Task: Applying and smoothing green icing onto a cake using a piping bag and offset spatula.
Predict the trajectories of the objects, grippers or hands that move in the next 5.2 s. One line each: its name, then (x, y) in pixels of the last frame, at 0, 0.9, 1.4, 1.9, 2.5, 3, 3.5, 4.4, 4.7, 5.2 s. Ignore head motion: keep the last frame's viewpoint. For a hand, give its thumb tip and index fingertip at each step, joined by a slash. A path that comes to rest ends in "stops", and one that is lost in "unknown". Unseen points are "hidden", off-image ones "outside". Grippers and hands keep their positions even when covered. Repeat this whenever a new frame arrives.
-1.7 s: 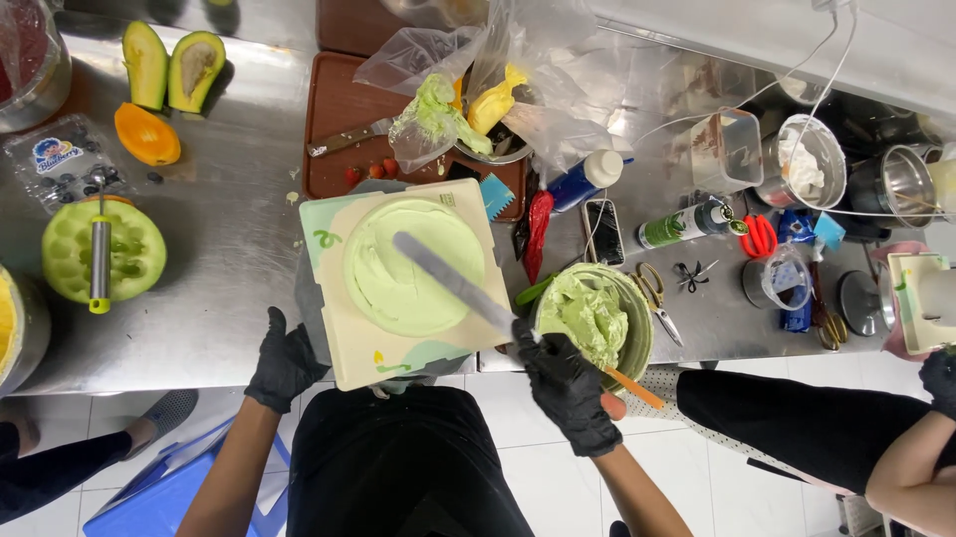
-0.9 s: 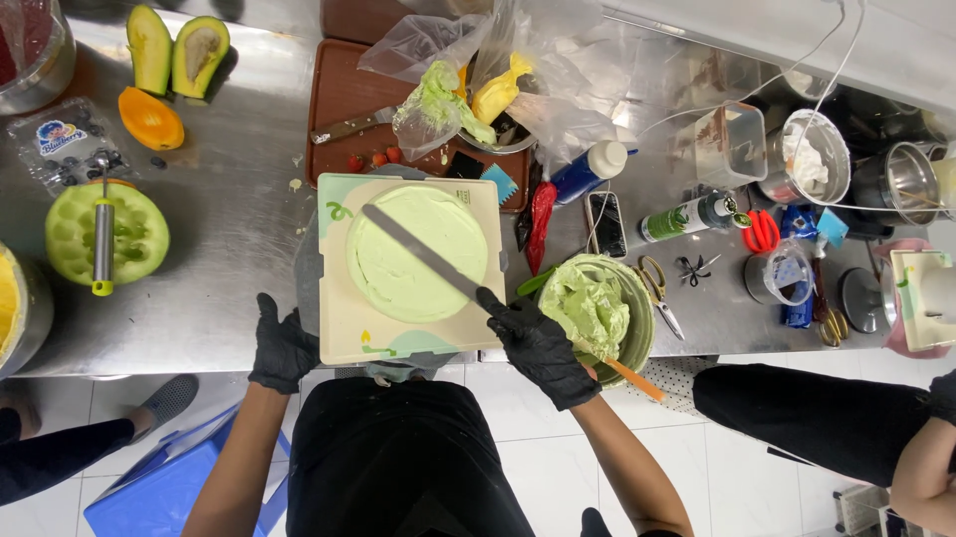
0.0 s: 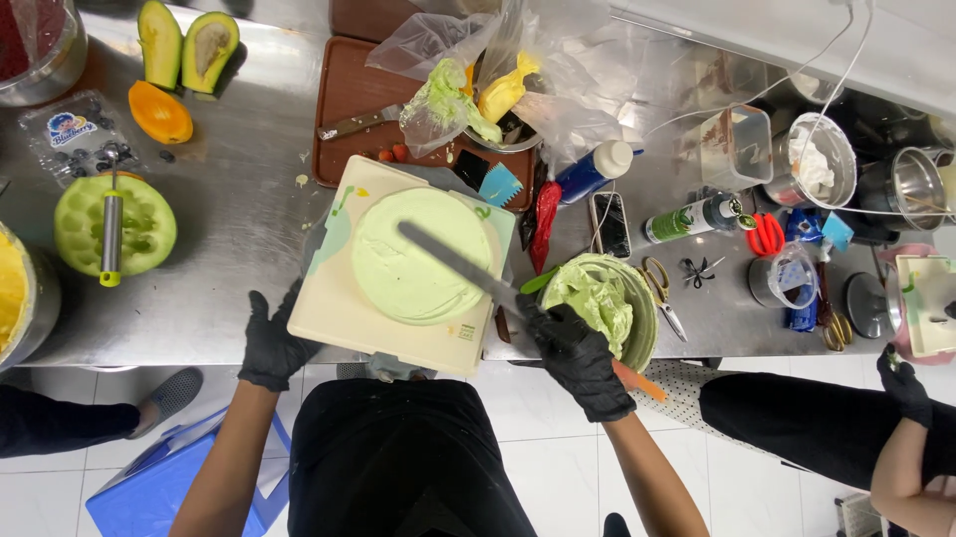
long icing spatula with wooden handle: (511, 300) (482, 300) (501, 277) (530, 275) (540, 334) (583, 403) (591, 493) (487, 325) (425, 299) (407, 259)
green iced cake on square board: (420, 258) (413, 256) (411, 251) (414, 251) (412, 253) (397, 254) (377, 251) (427, 262) stops
grey cake turntable: (406, 272) (404, 271) (399, 267) (402, 268) (401, 266) (393, 266) (383, 262) (410, 276) (406, 285) (413, 285)
left hand: (254, 288)/(315, 276) (257, 275)/(317, 272) (269, 282)/(332, 292) (279, 297)/(338, 307) (273, 285)/(330, 289) (369, 337)/(372, 305) (371, 346)/(369, 314) (272, 300)/(333, 301) (305, 330)/(357, 330) (331, 321)/(374, 312)
right hand: (535, 331)/(521, 296) (506, 330)/(488, 298) (521, 314)/(508, 290) (538, 308)/(528, 274) (567, 367)/(556, 343) (566, 430)/(584, 407) (587, 527)/(585, 515) (526, 359)/(490, 320) (398, 331)/(406, 320) (360, 308)/(370, 284)

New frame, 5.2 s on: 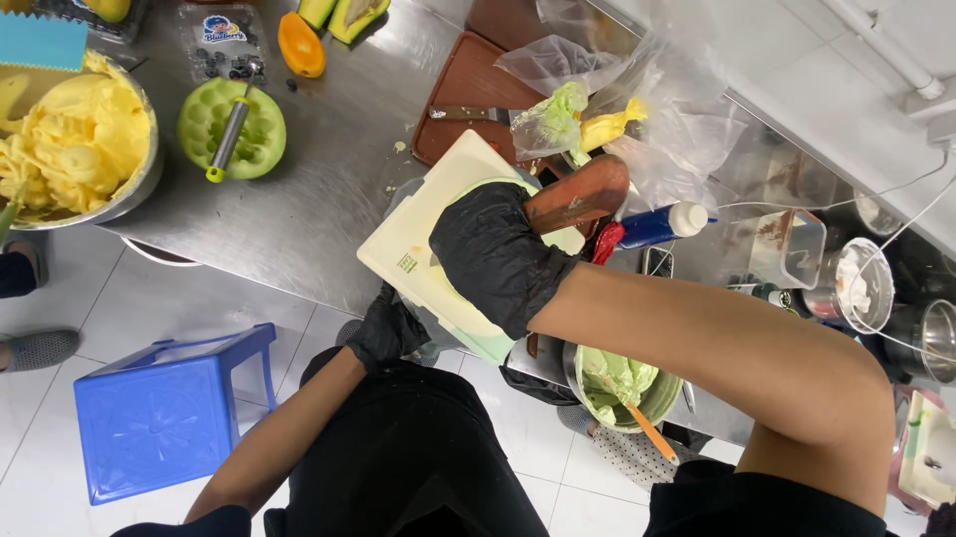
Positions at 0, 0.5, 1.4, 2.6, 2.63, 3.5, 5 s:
long icing spatula with wooden handle: (515, 224) (523, 230) (529, 252) (534, 256) (534, 257) (527, 264) (531, 273)
green iced cake on square board: (478, 246) (488, 243) (499, 245) stops
left hand: (383, 269)/(424, 274) (373, 260)/(412, 264) (364, 246)/(410, 251) (361, 243)/(411, 253) (354, 239)/(408, 250) (342, 234)/(401, 241) (359, 238)/(407, 243)
right hand: (457, 254)/(473, 235) (476, 264)/(493, 245) (499, 272)/(514, 262) (505, 271)/(519, 255) (506, 274)/(520, 259) (501, 280)/(508, 262) (512, 283)/(523, 264)

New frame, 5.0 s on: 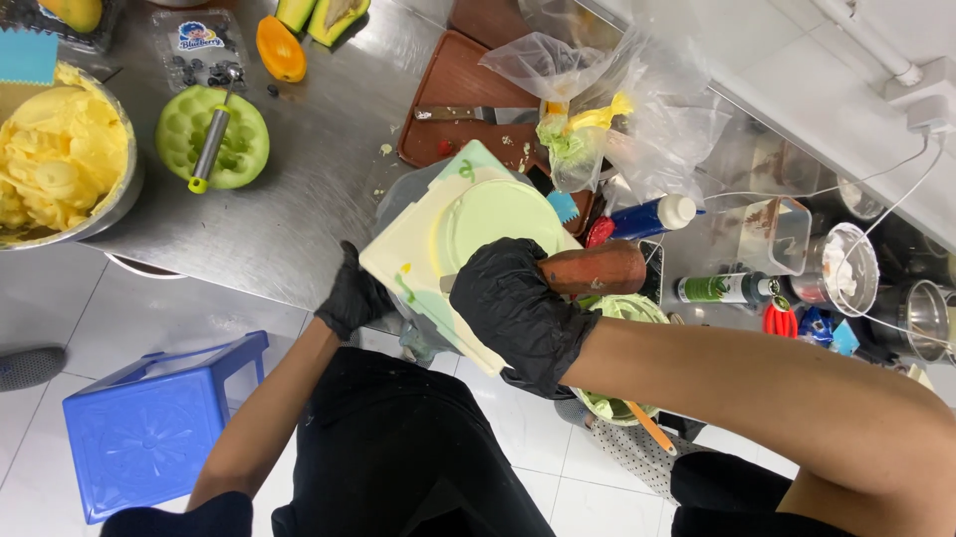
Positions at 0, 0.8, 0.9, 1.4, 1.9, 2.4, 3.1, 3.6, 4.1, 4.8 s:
long icing spatula with wooden handle: (526, 274) (519, 279) (519, 277) (521, 266) (533, 269) (524, 266) (526, 260) (529, 260) (523, 261) (612, 428)
green iced cake on square board: (490, 249) (487, 249) (484, 248) (484, 244) (485, 246) (479, 238) (482, 237) (487, 244) (480, 236) (471, 241)
left hand: (349, 241)/(398, 244) (342, 232)/(396, 249) (330, 227)/(393, 240) (333, 231)/(394, 241) (350, 236)/(404, 250) (330, 220)/(385, 234) (334, 225)/(395, 232) (323, 223)/(384, 226) (348, 228)/(398, 235) (345, 241)/(388, 263)
right hand: (507, 285)/(517, 266) (505, 288)/(516, 272) (502, 287)/(514, 270) (496, 276)/(508, 262) (504, 286)/(517, 270) (492, 293)/(496, 276) (493, 277)/(502, 266) (491, 285)/(493, 277) (496, 293)/(505, 279) (591, 439)/(609, 433)

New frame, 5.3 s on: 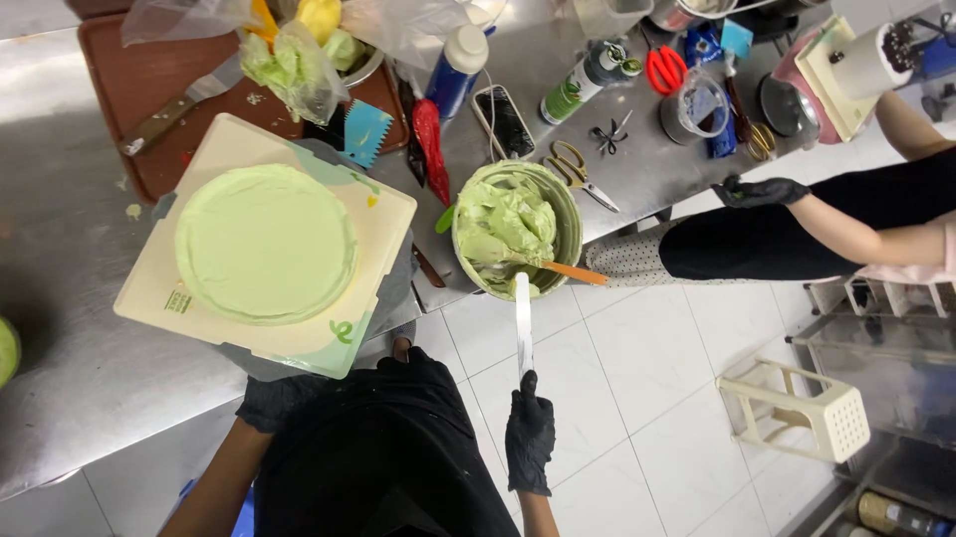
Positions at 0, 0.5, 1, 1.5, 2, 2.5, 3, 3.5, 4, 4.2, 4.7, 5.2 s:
long icing spatula with wooden handle: (527, 376) (496, 365) (451, 285) (399, 323) (422, 285) (424, 256) (426, 244) (416, 257) (413, 274) (430, 249) (437, 242) (436, 239)
green iced cake on square board: (266, 245) (272, 245) (298, 244) (294, 244) (305, 237) (294, 241) (293, 242) (298, 242) (303, 239) stops
grey cake turntable: (281, 261) (280, 261) (297, 266) (294, 266) (306, 261) (293, 266) (290, 268) (297, 268) (298, 266) (296, 267) (301, 267) (303, 263)
left hand: (325, 342)/(318, 311) (336, 351)/(336, 322) (257, 342)/(300, 321) (248, 347)/(292, 324) (226, 352)/(277, 339) (195, 364)/(262, 335) (155, 371)/(223, 330) (162, 364)/(235, 327) (175, 360)/(249, 336) (157, 369)/(227, 333) (170, 362)/(238, 333) (189, 356)/(258, 332)
right hand: (517, 396)/(531, 369) (494, 390)/(502, 362) (460, 320)/(452, 285) (434, 340)/(411, 310) (443, 315)/(424, 282) (444, 286)/(425, 253) (444, 282)/(423, 251) (436, 295)/(417, 267) (430, 306)/(406, 277) (449, 279)/(432, 246) stops

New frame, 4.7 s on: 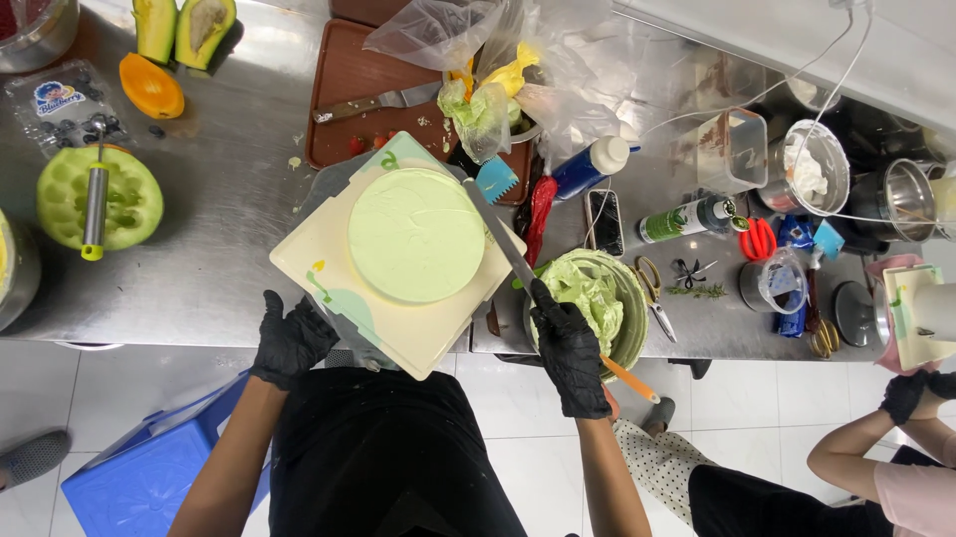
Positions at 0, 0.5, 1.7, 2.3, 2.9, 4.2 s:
long icing spatula with wooden handle: (533, 283) (536, 281) (498, 302) (474, 310) (474, 306) (576, 466)
left hand: (267, 291)/(323, 291) (279, 294)/(338, 298) (262, 293)/(319, 293) (264, 283)/(317, 277) (256, 287)/(322, 286) (376, 339)/(378, 300)
right hand: (535, 319)/(535, 288) (534, 313)/(534, 284) (510, 331)/(504, 299) (493, 331)/(482, 299) (488, 328)/(477, 296) (554, 486)/(575, 465)

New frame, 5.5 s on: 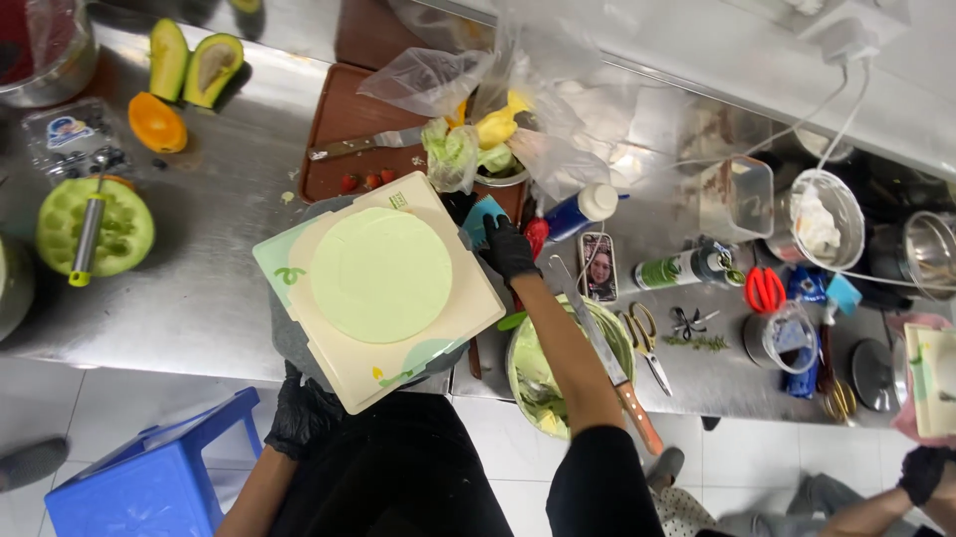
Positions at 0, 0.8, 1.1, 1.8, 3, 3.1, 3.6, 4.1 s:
green iced cake on square board: (382, 276) (382, 276) (382, 276) (367, 280) (382, 280) (382, 279) (365, 289) (386, 283)
grey cake turntable: (376, 295) (376, 295) (376, 295) (357, 300) (370, 302) (369, 301) (351, 309) (369, 300)
blue serrated icing scraper: (484, 221) (539, 223) (532, 285) (459, 305) (465, 321) (464, 321) (460, 327) (460, 333)
left hand: (292, 356)/(331, 348) (256, 334)/(310, 332) (280, 336)/(333, 334) (310, 340)/(350, 334) (262, 317)/(320, 305) (277, 319)/(332, 310) (297, 328)/(333, 305) (315, 329)/(351, 320)
right hand: (481, 251)/(488, 220) (553, 237)/(552, 226) (535, 305)/(535, 295) (451, 330)/(456, 329) (455, 346)/(459, 343) (454, 347)/(457, 343) (449, 352)/(456, 344) (452, 356)/(460, 353)

